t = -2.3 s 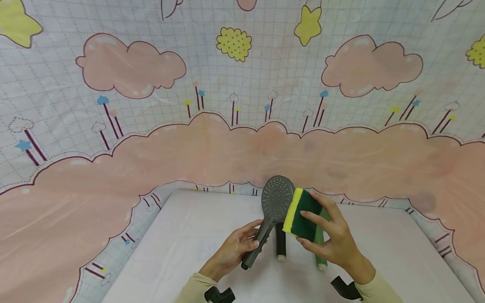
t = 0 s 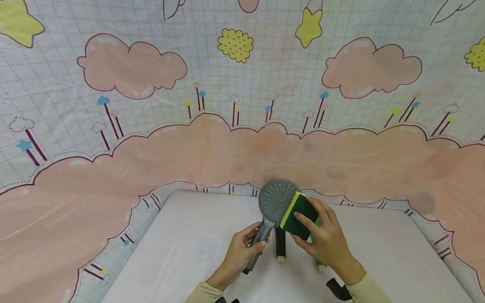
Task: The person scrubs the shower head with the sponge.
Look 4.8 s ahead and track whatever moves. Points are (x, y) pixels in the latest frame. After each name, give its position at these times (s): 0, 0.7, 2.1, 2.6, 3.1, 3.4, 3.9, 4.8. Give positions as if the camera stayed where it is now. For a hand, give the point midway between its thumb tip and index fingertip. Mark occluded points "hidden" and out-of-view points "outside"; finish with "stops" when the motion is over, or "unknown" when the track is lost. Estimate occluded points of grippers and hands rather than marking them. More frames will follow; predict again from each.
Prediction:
gray shower head: (272, 217) (273, 219) (276, 224) (274, 230) (277, 227) (281, 226) (279, 230) (274, 216)
green and yellow sponge: (299, 215) (304, 207) (296, 205) (289, 211) (293, 207) (297, 204) (293, 210) (292, 218)
left hand: (260, 232) (259, 233) (267, 236) (268, 237) (270, 238) (272, 240) (273, 240) (267, 232)
right hand: (288, 224) (294, 214) (285, 213) (276, 221) (282, 216) (286, 209) (281, 217) (279, 227)

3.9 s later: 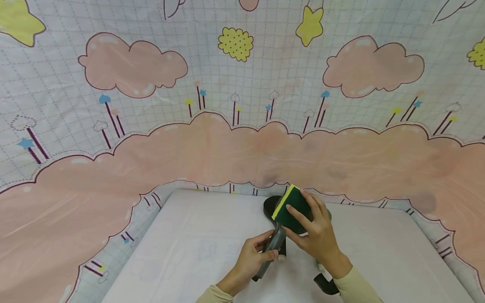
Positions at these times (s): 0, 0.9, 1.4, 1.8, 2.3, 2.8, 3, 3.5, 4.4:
gray shower head: (279, 230) (273, 215) (272, 213) (271, 211) (269, 209) (271, 208) (271, 209) (267, 208) (270, 211)
green and yellow sponge: (293, 210) (291, 218) (285, 225) (281, 233) (272, 247) (276, 237) (274, 240) (271, 249) (276, 239)
left hand: (272, 240) (266, 231) (260, 226) (260, 222) (257, 219) (259, 221) (258, 220) (255, 218) (261, 223)
right hand: (280, 217) (278, 227) (274, 234) (269, 243) (260, 258) (264, 247) (262, 250) (260, 260) (265, 251)

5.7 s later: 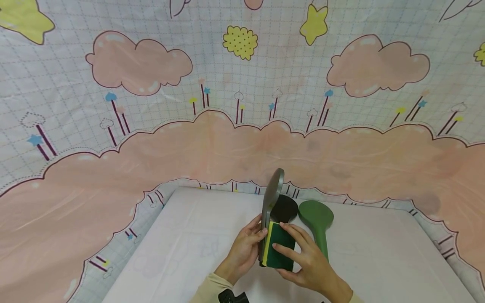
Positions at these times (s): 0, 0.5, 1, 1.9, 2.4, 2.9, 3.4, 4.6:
gray shower head: (268, 210) (274, 211) (273, 213) (270, 213) (271, 214) (271, 218) (269, 219) (252, 211)
green and yellow sponge: (279, 246) (282, 238) (281, 243) (282, 240) (288, 232) (296, 227) (302, 223) (347, 226)
left hand: (262, 221) (264, 224) (264, 224) (263, 225) (264, 228) (261, 231) (258, 232) (246, 219)
right hand: (268, 257) (270, 249) (270, 254) (271, 251) (276, 243) (284, 236) (292, 232) (335, 234)

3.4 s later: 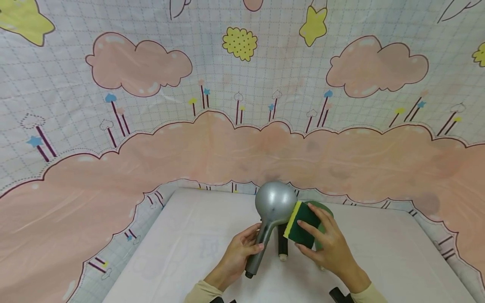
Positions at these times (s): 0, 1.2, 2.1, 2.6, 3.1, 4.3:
gray shower head: (269, 220) (252, 212) (249, 215) stops
green and yellow sponge: (302, 224) (347, 227) (354, 235) (358, 242) (358, 243) (348, 249)
left hand: (258, 233) (246, 220) (243, 220) (243, 220) (245, 222) (237, 218)
right hand: (292, 233) (335, 234) (343, 240) (346, 246) (346, 246) (337, 247)

